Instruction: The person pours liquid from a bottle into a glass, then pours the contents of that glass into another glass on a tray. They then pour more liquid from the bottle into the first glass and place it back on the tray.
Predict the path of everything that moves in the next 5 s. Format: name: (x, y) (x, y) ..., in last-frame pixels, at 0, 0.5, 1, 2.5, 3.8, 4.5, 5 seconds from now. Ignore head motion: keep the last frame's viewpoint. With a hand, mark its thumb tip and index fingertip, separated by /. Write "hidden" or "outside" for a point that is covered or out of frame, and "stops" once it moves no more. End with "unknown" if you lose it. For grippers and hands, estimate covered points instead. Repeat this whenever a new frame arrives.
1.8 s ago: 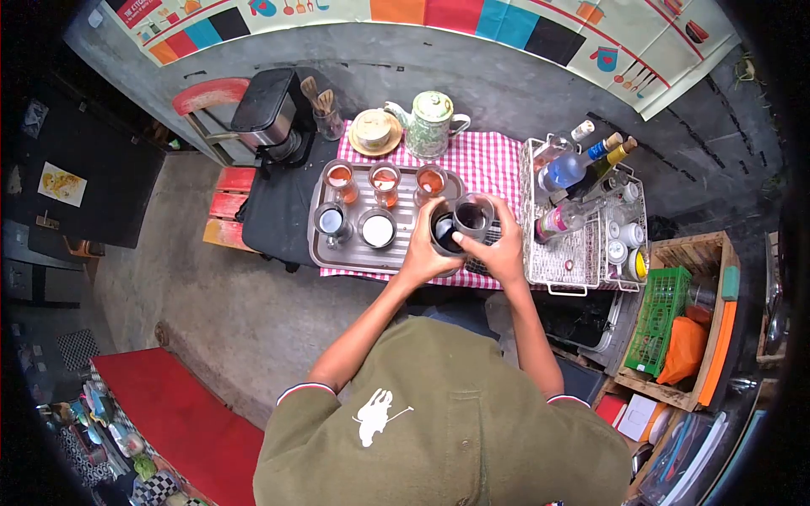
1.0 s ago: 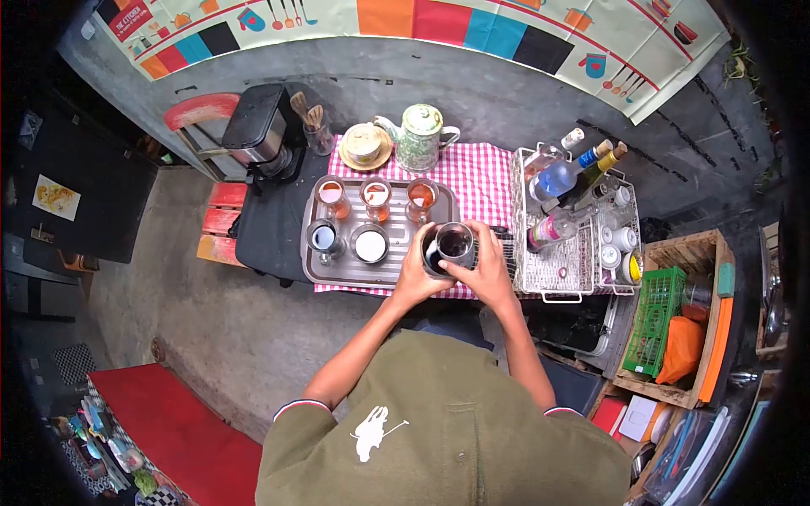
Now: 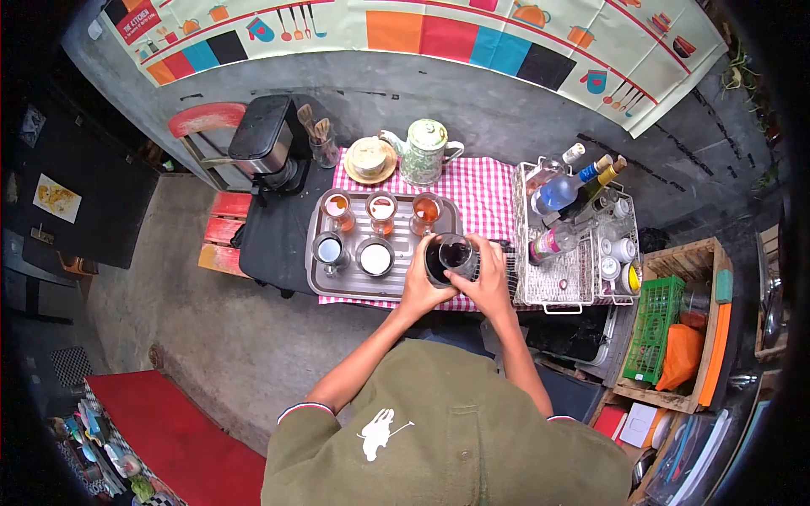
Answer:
wide glass cup of dark liquid: (442, 259) (440, 259) (442, 261) (452, 259) stops
small clear glass: (458, 256) (457, 258) (459, 257) (470, 256) stops
left hand: (460, 286)/(433, 233) (455, 285)/(428, 233) (459, 286)/(431, 234) (467, 282)/(443, 230) (469, 284)/(446, 231) stops
right hand: (449, 275)/(469, 237) (447, 275)/(465, 236) (452, 274)/(467, 236) (463, 272)/(475, 236) (468, 274)/(476, 237) stops

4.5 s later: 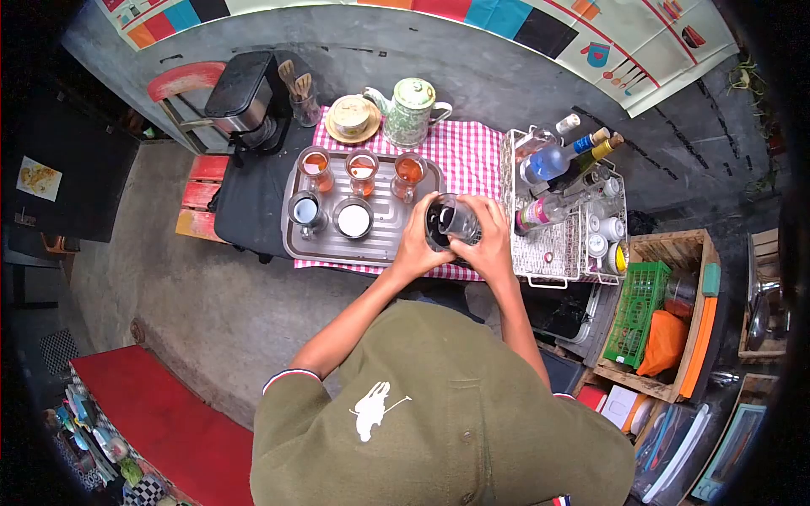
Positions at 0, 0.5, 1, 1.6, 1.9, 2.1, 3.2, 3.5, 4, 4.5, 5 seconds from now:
wide glass cup of dark liquid: (442, 223) (441, 223) (442, 220) (439, 218) (440, 218) (442, 216) (441, 229) (433, 232) (410, 234) (406, 229) (403, 229)
small clear glass: (462, 221) (461, 221) (460, 217) (458, 210) (464, 201) (472, 192) (474, 219) (484, 228) (476, 241) stops
left hand: (455, 251)/(434, 193) (455, 252)/(433, 193) (455, 247)/(433, 190) (455, 243)/(429, 188) (456, 241)/(428, 186) (456, 241)/(428, 186) (461, 257)/(432, 196) (453, 255)/(421, 197) (422, 253)/(397, 208) (417, 246)/(392, 207) (415, 247)/(389, 208)
right hand: (455, 240)/(461, 199) (454, 242)/(460, 200) (458, 237)/(458, 197) (458, 232)/(456, 186) (461, 224)/(463, 178) (465, 211)/(472, 175) (471, 220)/(480, 211) (480, 230)/(483, 215) (471, 248)/(483, 233) (463, 254)/(481, 237) (462, 253)/(480, 237)

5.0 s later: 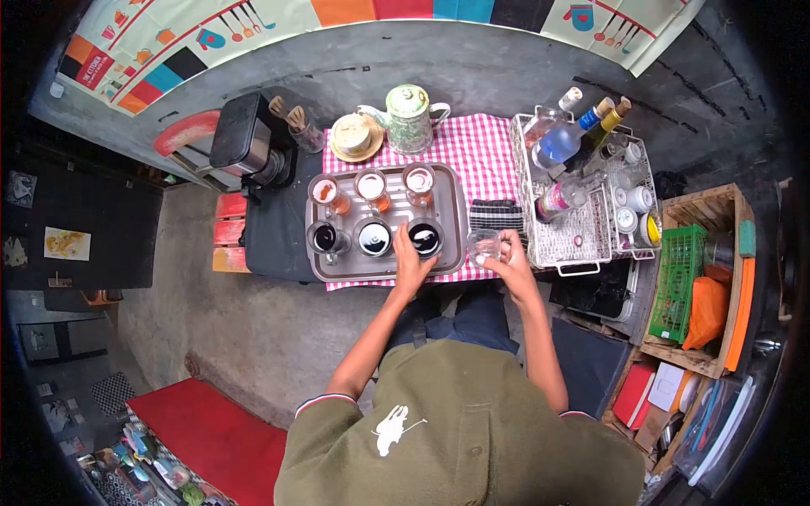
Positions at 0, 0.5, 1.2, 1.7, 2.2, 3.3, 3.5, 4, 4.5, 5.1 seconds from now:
small clear glass: (485, 247) (485, 245) (481, 247) (480, 243) (484, 240) (529, 197) (533, 199) (538, 204) (542, 202) (554, 204)
clear bottle with pink label: (562, 199) (562, 199) (562, 199) (562, 199) (562, 199) (577, 193) (573, 194) (571, 191) (573, 193) (606, 203)
left hand: (437, 255)/(404, 222) (434, 257)/(414, 210) (430, 249)/(417, 209) (451, 268)/(444, 227) (482, 263)/(474, 219) (542, 214)/(526, 180) (544, 216)/(527, 183) (554, 215)/(534, 190) (556, 214)/(535, 187) (567, 217)/(548, 186)
right hand: (478, 259)/(495, 239) (478, 258)/(495, 236) (477, 260)/(494, 238) (470, 260)/(490, 230) (473, 260)/(493, 223) (563, 217)/(590, 186) (558, 218)/(578, 183) (551, 212)/(563, 180) (554, 213)/(563, 182) (591, 228)/(589, 194)

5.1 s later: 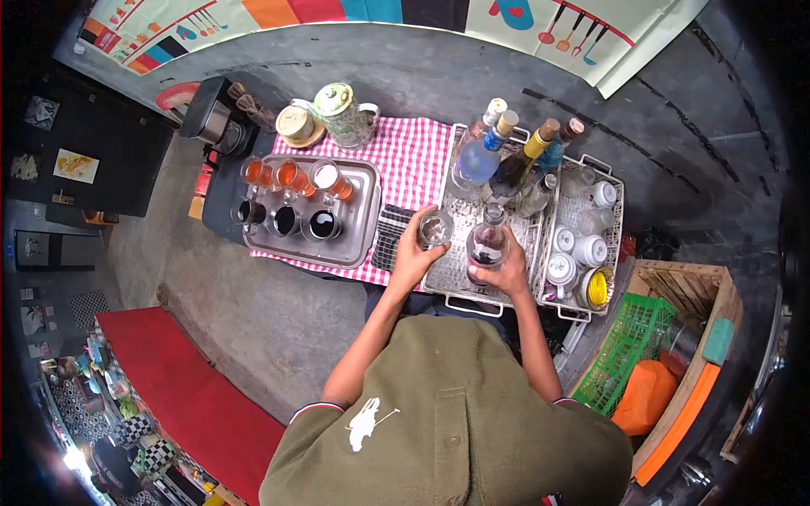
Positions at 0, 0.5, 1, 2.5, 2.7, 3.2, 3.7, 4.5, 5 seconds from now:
small clear glass: (435, 229) (448, 229) (449, 234) (450, 238) stops
clear bottle with pink label: (489, 244) (500, 268) (496, 281) (499, 289) stops
left hand: (448, 247)/(436, 208) (462, 248)/(453, 207) (458, 254)/(453, 212) (456, 256)/(452, 217) (457, 256)/(452, 217) (454, 255)/(450, 217) (454, 256)/(450, 219) (458, 258)/(451, 223) (460, 256)/(456, 219)
right hand: (471, 268)/(488, 228) (491, 296)/(508, 261) (488, 310)/(503, 282) (487, 312)/(511, 291) stops

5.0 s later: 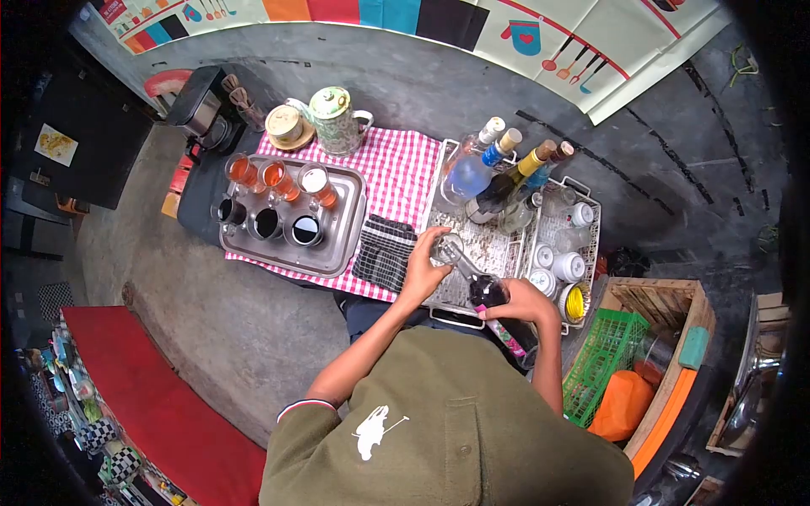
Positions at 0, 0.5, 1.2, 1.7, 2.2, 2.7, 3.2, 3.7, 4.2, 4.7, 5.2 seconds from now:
small clear glass: (445, 249) (447, 252) (450, 250) (450, 251) (449, 250) (450, 249) (448, 249) (445, 241) (427, 232) (409, 232) (407, 230)
clear bottle with pink label: (491, 296) (494, 298) (494, 298) (493, 299) (492, 298) (491, 296) (490, 294) (498, 285) (491, 247) (462, 232) (462, 232)
left hand: (450, 267)/(448, 231) (452, 268)/(450, 233) (453, 268)/(454, 233) (452, 268)/(453, 233) (455, 270)/(454, 235) (452, 269)/(453, 232) (452, 267)/(451, 230) (460, 257)/(447, 220) (444, 249)/(425, 217) (428, 245)/(406, 215) (426, 242)/(403, 213)
right hand: (481, 318)/(499, 303) (484, 320)/(501, 306) (485, 320)/(503, 305) (484, 320)/(503, 307) (485, 321)/(506, 308) (483, 318)/(504, 303) (482, 316)/(503, 300) (487, 307)/(497, 282) (476, 266)/(493, 227) (443, 251)/(469, 213) (446, 254)/(470, 211)

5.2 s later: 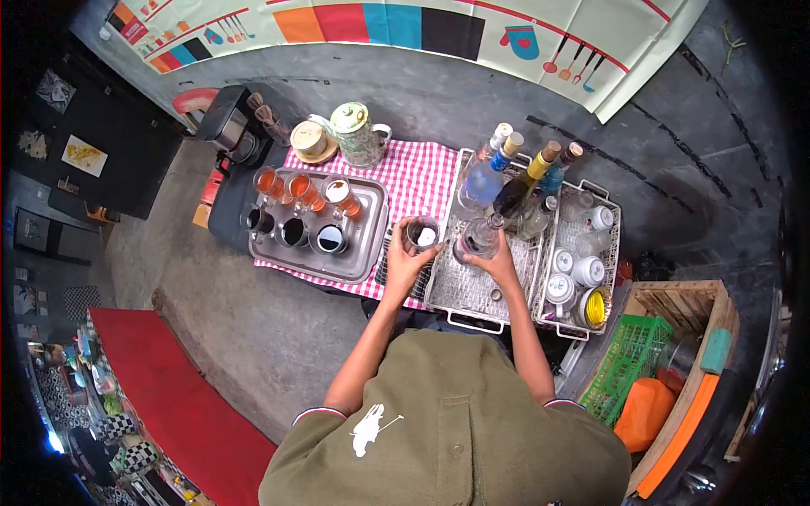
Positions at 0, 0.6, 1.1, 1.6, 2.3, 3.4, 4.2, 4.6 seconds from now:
small clear glass: (421, 235) (418, 234) (387, 245) (356, 246) (357, 249) (350, 250) (352, 255) (334, 252)
left hand: (440, 246)/(418, 219) (435, 248)/(416, 217) (396, 264)/(384, 225) (356, 268)/(359, 227) (331, 258)/(321, 220) (336, 264)/(325, 216) (333, 267)/(321, 224) (323, 268)/(306, 219)
right hand: (462, 259)/(486, 217) (484, 281)/(494, 270) (386, 272)/(407, 231) (341, 259)/(369, 230) (339, 256)/(365, 234) (334, 258)/(358, 236) (337, 263)/(361, 242) (318, 263)/(343, 236)

